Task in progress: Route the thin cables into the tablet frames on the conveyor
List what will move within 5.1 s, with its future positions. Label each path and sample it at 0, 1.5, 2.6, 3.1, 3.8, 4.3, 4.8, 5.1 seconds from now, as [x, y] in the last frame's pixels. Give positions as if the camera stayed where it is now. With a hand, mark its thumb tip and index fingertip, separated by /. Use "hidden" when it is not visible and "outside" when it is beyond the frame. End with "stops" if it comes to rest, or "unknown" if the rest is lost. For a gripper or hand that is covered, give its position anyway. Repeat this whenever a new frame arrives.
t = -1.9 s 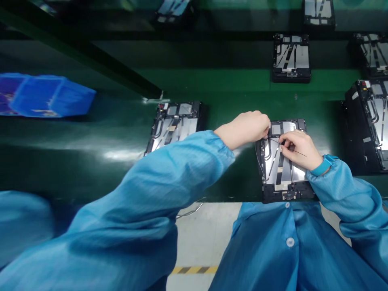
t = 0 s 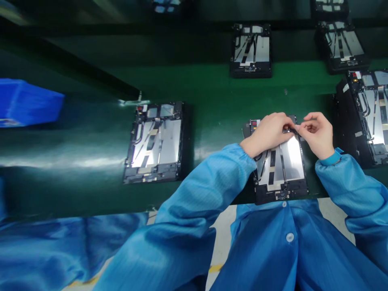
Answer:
black tablet frame with silver panel: [252, 49] [252, 49] hidden outside [371, 104] stops
right hand: [293, 127]/[303, 121] [292, 132]/[297, 123] [291, 127]/[294, 127] [283, 123]/[290, 117] [295, 124]/[299, 122] [252, 170]/[254, 171] [270, 160]/[264, 164] [256, 152]/[254, 155]

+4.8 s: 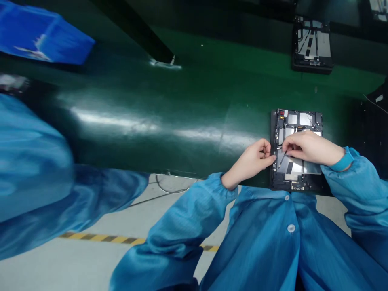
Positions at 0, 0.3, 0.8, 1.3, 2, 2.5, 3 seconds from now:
left hand: [277, 159]/[268, 154] [277, 161]/[267, 154] [272, 154]/[265, 150] [276, 147]/[267, 144] [272, 139]/[266, 135] [271, 140]/[266, 134] [275, 128]/[268, 119]
right hand: [287, 151]/[282, 153] [275, 140]/[272, 143] [277, 139]/[273, 143] [276, 138]/[274, 141] [276, 128]/[273, 126] [276, 128]/[273, 127] [283, 121]/[281, 117]

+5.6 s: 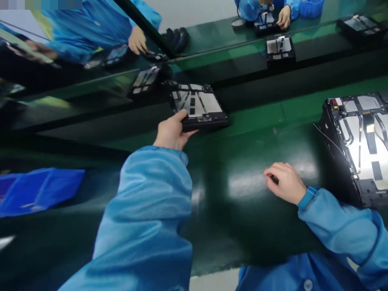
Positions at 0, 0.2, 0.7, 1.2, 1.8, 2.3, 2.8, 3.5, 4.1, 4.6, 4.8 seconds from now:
black tablet frame with silver panel: [197, 105] [230, 140] [278, 203] stops
left hand: [188, 112]/[185, 114] [215, 151]/[215, 152] [250, 225]/[250, 215] [264, 191]/[268, 189] [242, 217]/[242, 222] [250, 184]/[251, 182] [254, 189]/[248, 184] [252, 188]/[247, 186] [249, 177]/[250, 184] [250, 176]/[251, 183] [256, 179]/[256, 179]
right hand: [269, 177]/[264, 178] [284, 157]/[281, 147] [285, 159]/[280, 154] [270, 153]/[280, 151] [277, 167]/[273, 167] [280, 176]/[279, 176] [277, 187]/[274, 187] [278, 189]/[275, 191] [285, 186]/[278, 190] [286, 174]/[283, 175] [286, 166]/[280, 169]

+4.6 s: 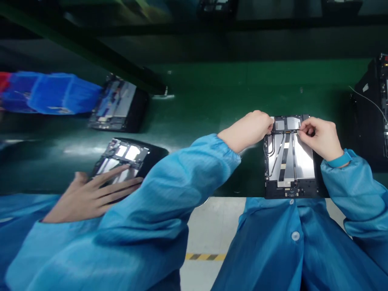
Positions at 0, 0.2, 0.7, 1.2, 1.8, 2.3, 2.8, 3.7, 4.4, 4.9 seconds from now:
left hand: [266, 128]/[266, 135] [272, 132]/[271, 133] [279, 141]/[281, 138] [281, 145]/[281, 149] [297, 131]/[298, 134] [299, 130]/[300, 133] [299, 129]/[300, 133] [302, 125]/[300, 130] stops
right hand: [301, 133]/[299, 133] [302, 127]/[297, 128] [304, 135]/[304, 133] [304, 136]/[300, 138] [310, 131]/[313, 131] [313, 132]/[315, 132] [315, 130]/[318, 130] [305, 131]/[311, 124] stops

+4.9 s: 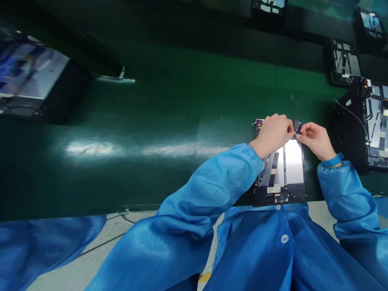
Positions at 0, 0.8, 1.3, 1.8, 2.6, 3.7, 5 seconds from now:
left hand: [291, 131]/[289, 135] [283, 124]/[284, 118] [252, 154]/[255, 153] [255, 159]/[251, 155] [257, 166]/[249, 159] [254, 154]/[248, 147] [260, 135]/[253, 136]
right hand: [293, 137]/[301, 133] [294, 138]/[301, 134] [296, 134]/[300, 132] [258, 165]/[257, 169] [260, 150]/[255, 155] [259, 140]/[254, 142] [302, 127]/[307, 112]

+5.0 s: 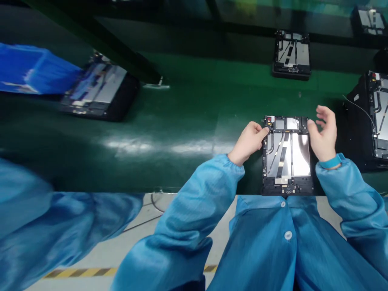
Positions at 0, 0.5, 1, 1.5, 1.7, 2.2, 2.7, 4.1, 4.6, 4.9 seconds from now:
black tablet frame with silver panel: [287, 155] [266, 148] [167, 122] stops
black tablet frame with silver panel: [292, 53] [292, 53] [292, 53] [289, 42] [290, 40] [288, 145] [288, 155] [289, 160] stops
left hand: [268, 130]/[261, 131] [250, 134]/[246, 120] [206, 81]/[203, 76] [267, 66]/[257, 63] [267, 59]/[262, 60] [271, 170]/[266, 167] [270, 143]/[269, 141] [263, 141]/[263, 140] [270, 142]/[264, 137] [272, 143]/[263, 138]
right hand: [308, 122]/[313, 107] [294, 129]/[295, 118] [284, 132]/[279, 124] [282, 130]/[276, 124] [283, 127]/[278, 123] [305, 116]/[303, 114] [288, 118]/[290, 116] [291, 131]/[287, 131] [290, 147]/[285, 147] [288, 147]/[283, 148]

